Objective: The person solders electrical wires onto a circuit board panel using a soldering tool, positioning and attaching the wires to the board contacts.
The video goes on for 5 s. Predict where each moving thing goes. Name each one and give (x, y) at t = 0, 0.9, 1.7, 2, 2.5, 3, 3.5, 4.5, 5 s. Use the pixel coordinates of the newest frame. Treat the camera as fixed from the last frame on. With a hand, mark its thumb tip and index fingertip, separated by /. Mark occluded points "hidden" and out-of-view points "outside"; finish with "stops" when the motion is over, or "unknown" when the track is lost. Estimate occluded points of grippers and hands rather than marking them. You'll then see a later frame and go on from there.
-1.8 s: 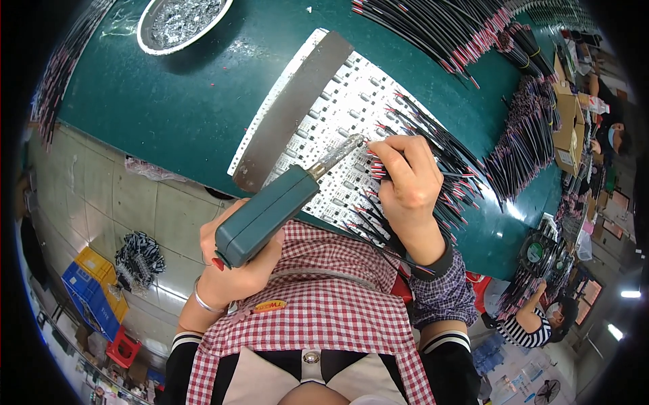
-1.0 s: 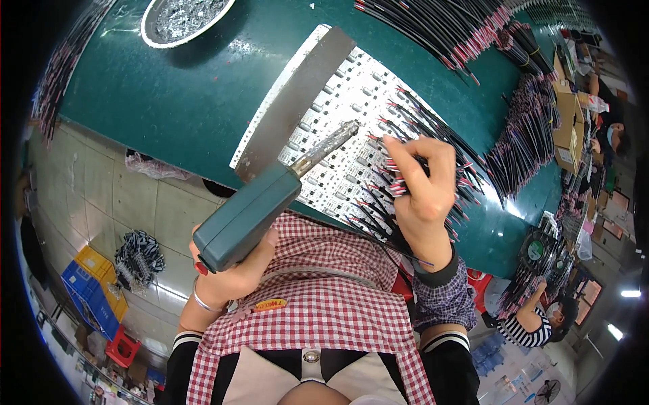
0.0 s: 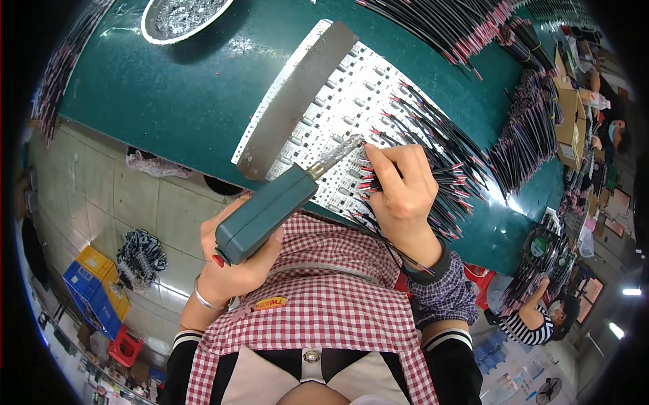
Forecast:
dark green soldering gun: (276, 207) (275, 215) (273, 216) (258, 219) (252, 213) (257, 211) (265, 213) (269, 217) (264, 221)
small bunch of black wires with red and white tips: (373, 181) hidden (373, 180) (375, 179) (378, 191) (373, 195) (370, 192) stops
left hand: (275, 233)/(276, 217) (273, 239)/(273, 228) (274, 242)/(273, 230) (268, 243)/(266, 228) (269, 239)/(268, 233) (271, 239)/(268, 232) (271, 240)/(270, 227) (272, 244)/(270, 231) (269, 246)/(265, 234)

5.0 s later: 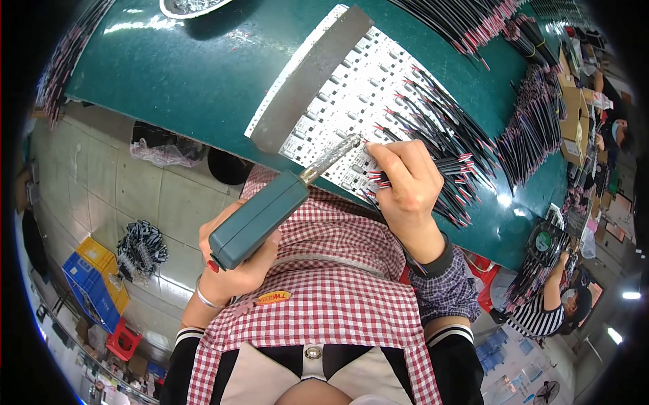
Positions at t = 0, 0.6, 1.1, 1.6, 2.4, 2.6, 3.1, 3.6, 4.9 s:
dark green soldering gun: (268, 212) (261, 215) (246, 214) (258, 215) (264, 215) (268, 215) (263, 217) (272, 213) (269, 219)
right hand: (391, 171)/(375, 145) (389, 166)/(375, 144) (395, 168)/(396, 127) (382, 181)/(369, 151) (380, 179)/(370, 149) (383, 183)/(368, 150) (385, 181)/(369, 151) (386, 178)/(369, 150) (386, 173)/(370, 149)

